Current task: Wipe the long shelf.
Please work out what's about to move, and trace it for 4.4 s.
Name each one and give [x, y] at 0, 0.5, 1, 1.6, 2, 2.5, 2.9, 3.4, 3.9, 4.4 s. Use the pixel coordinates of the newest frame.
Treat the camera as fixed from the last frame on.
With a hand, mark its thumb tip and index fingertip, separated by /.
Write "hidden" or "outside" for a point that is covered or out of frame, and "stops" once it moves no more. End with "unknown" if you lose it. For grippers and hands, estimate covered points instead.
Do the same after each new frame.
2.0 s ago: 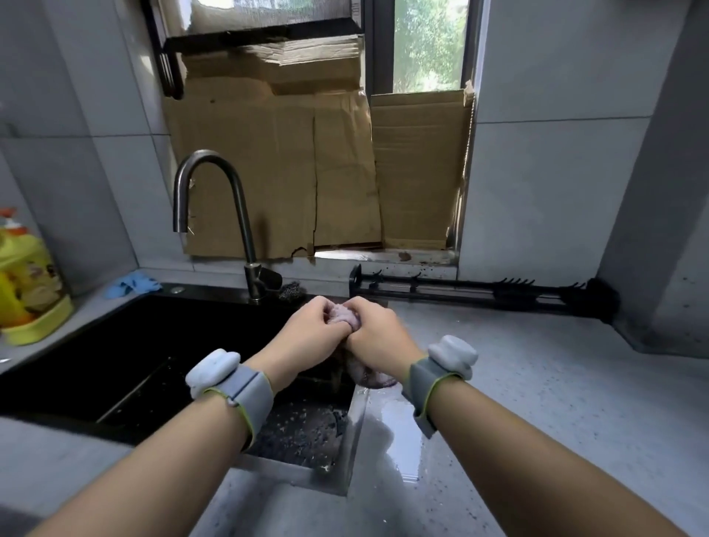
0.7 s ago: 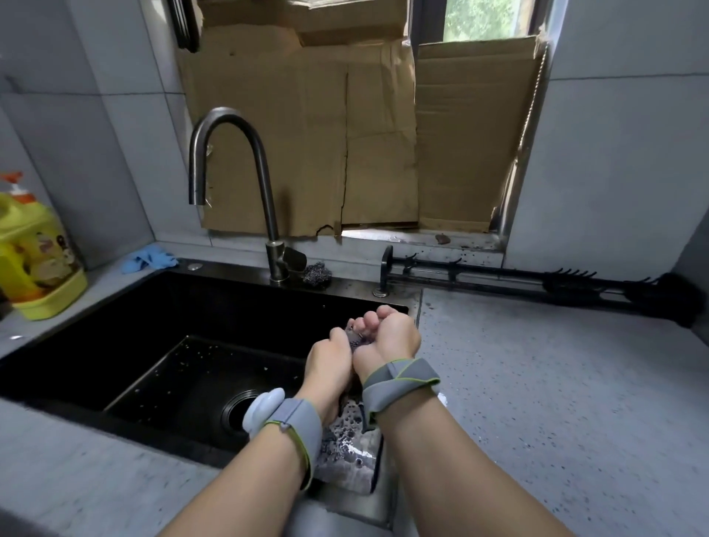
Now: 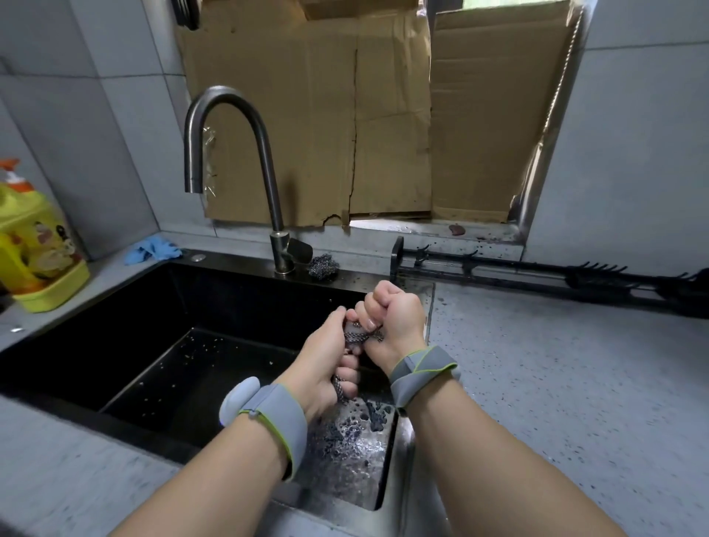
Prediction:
pinkish-gray mesh cloth: [356, 334] [387, 335] [354, 341] [357, 314] [380, 330] [358, 335] [356, 339] [385, 319] [350, 326] [356, 346]
left hand: [351, 312]/[351, 346] [385, 327]/[377, 333] [333, 334]/[351, 364] [341, 298]/[353, 328] [378, 331]/[362, 330] [338, 314]/[358, 352] [349, 329]/[343, 350] [378, 317]/[363, 314] [328, 306]/[337, 344] [353, 324]/[352, 354]
right hand: [376, 316]/[384, 304] [369, 306]/[372, 306] [370, 323]/[384, 317] [365, 329]/[352, 287] [368, 311]/[363, 301] [378, 321]/[390, 313] [372, 318]/[385, 311] [380, 293]/[366, 306] [372, 313]/[377, 293] [370, 326]/[373, 306]

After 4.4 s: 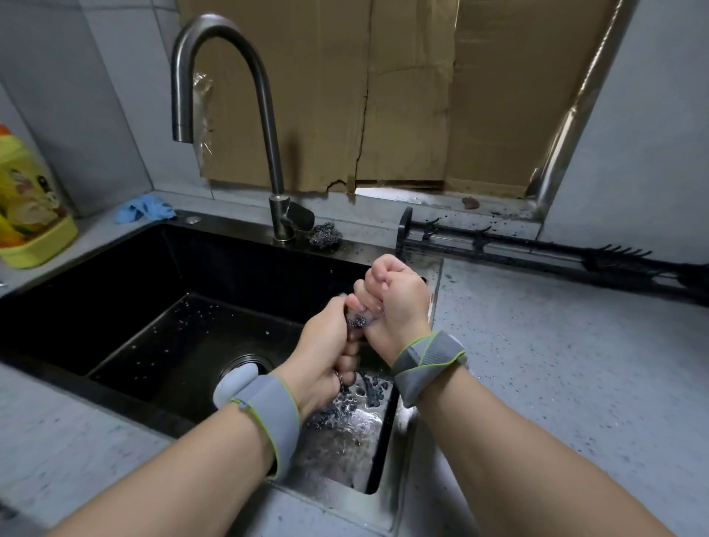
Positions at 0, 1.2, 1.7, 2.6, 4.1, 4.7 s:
pinkish-gray mesh cloth: [358, 320] [351, 313] [448, 284] hidden outside outside
long black shelf with hooks: [556, 256] [556, 256] [556, 256] [555, 260] [619, 439] [623, 413]
left hand: [356, 297]/[354, 328] [339, 307]/[343, 322] [430, 256]/[444, 288] [525, 317]/[506, 297] [647, 443]/[581, 434] [594, 404]/[600, 393]
right hand: [374, 300]/[379, 278] [369, 291]/[383, 279] [442, 271]/[443, 251] [582, 274]/[574, 274] outside outside

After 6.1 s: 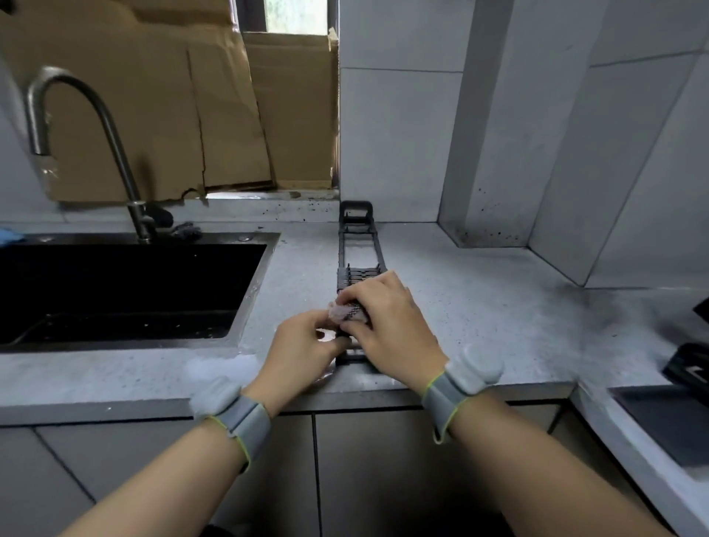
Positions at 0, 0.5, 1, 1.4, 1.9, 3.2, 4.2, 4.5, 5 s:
pinkish-gray mesh cloth: [348, 314] [374, 322] [353, 325] [422, 347] [457, 363] [405, 359] [465, 325] [497, 310] [511, 317]
long black shelf with hooks: [361, 271] [363, 276] [362, 277] [364, 281] [369, 281] [392, 283] [387, 285] [366, 296] [341, 318]
left hand: [350, 340]/[352, 329] [349, 338]/[348, 330] [349, 339]/[349, 334] [350, 341]/[348, 336] [352, 342]/[350, 334] [386, 345]/[390, 339] [402, 339]/[393, 326] [432, 348]/[410, 338] [468, 342]/[452, 317]
right hand: [343, 319]/[340, 302] [389, 328]/[370, 310] [375, 333]/[355, 315] [408, 318]/[408, 313] [437, 330]/[451, 322] [412, 385]/[401, 364] [479, 324]/[457, 310] [506, 303]/[488, 292] [524, 323]/[504, 313]

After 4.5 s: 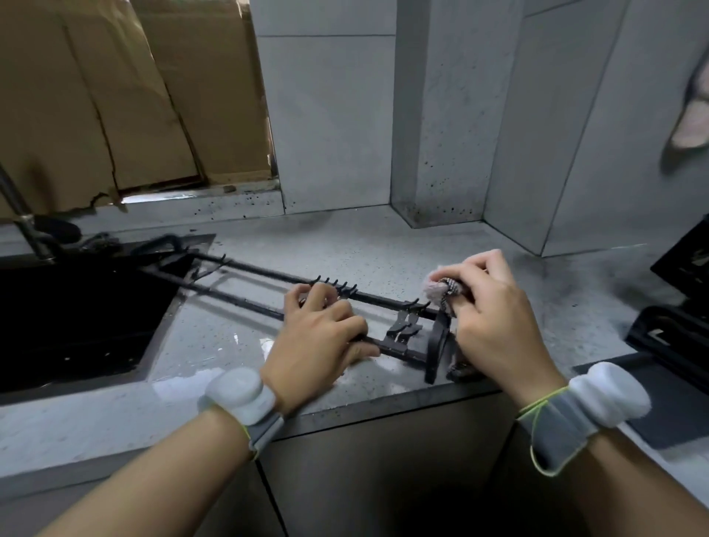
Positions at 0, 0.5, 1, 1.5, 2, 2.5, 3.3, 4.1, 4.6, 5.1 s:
pinkish-gray mesh cloth: [445, 297] [464, 301] [396, 317] [423, 314] [461, 313] [435, 321] [442, 320] [456, 304] stops
long black shelf with hooks: [299, 299] [270, 329] [261, 329] [238, 339] [234, 358] [228, 359] stops
left hand: [380, 349]/[356, 339] [420, 336]/[401, 309] [308, 343]/[279, 349] [322, 342]/[288, 349] [310, 366]/[279, 375] stops
right hand: [455, 288]/[433, 277] [479, 306]/[456, 298] [410, 317]/[393, 309] [430, 310]/[415, 302] [471, 328]/[462, 309] [447, 325]/[435, 310] [452, 323]/[438, 313] [451, 296]/[449, 294] [436, 282]/[411, 288] [447, 272]/[420, 281]

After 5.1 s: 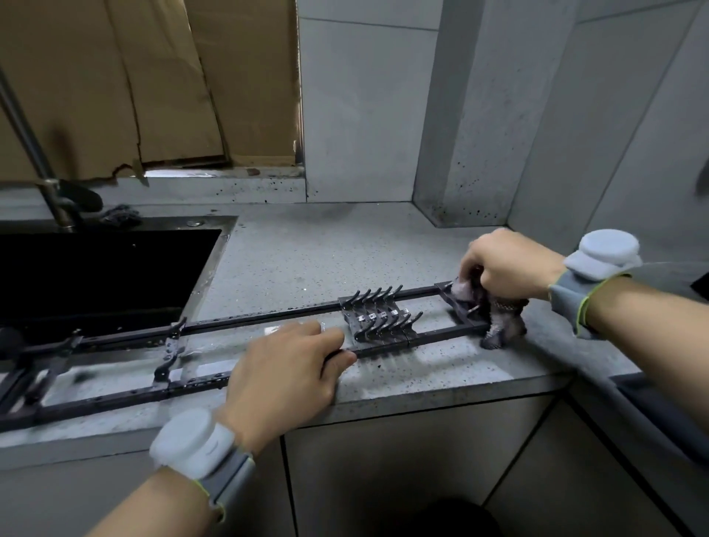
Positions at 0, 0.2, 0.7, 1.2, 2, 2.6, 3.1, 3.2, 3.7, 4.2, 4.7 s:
pinkish-gray mesh cloth: [491, 307] [467, 285] [469, 298] [471, 297] [375, 292] [441, 305] [460, 292] [474, 268] [441, 340] [442, 340] [427, 347]
right hand: [489, 272]/[457, 279] [453, 256]/[431, 251] [468, 276]/[441, 278] [471, 276]/[448, 281] [363, 298]/[355, 292] [437, 282]/[421, 288] [445, 251]/[431, 257] [475, 233]/[452, 225] [436, 335]/[436, 325] [439, 329]/[439, 324] [423, 341]/[428, 330]

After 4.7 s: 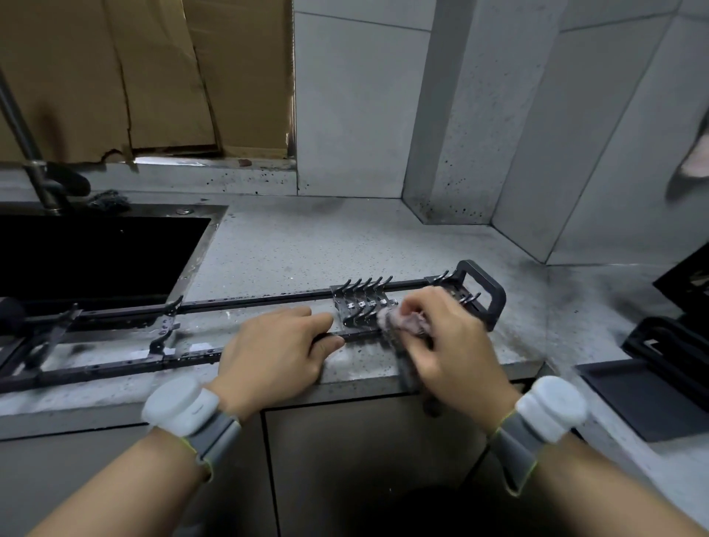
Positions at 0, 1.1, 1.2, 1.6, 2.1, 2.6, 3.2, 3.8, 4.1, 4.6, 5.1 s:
pinkish-gray mesh cloth: [404, 332] [413, 358] [434, 359] [379, 316] [358, 321] [390, 312] [422, 298] [372, 318] [401, 306] [421, 315] [343, 298]
right hand: [401, 326]/[406, 316] [406, 322]/[405, 315] [422, 309]/[423, 313] [365, 291]/[349, 285] [349, 321]/[342, 304] [389, 299]/[372, 294] [420, 290]/[403, 280] [346, 292]/[336, 305] [387, 267]/[380, 276] [406, 280]/[413, 292] [355, 279]/[323, 279]

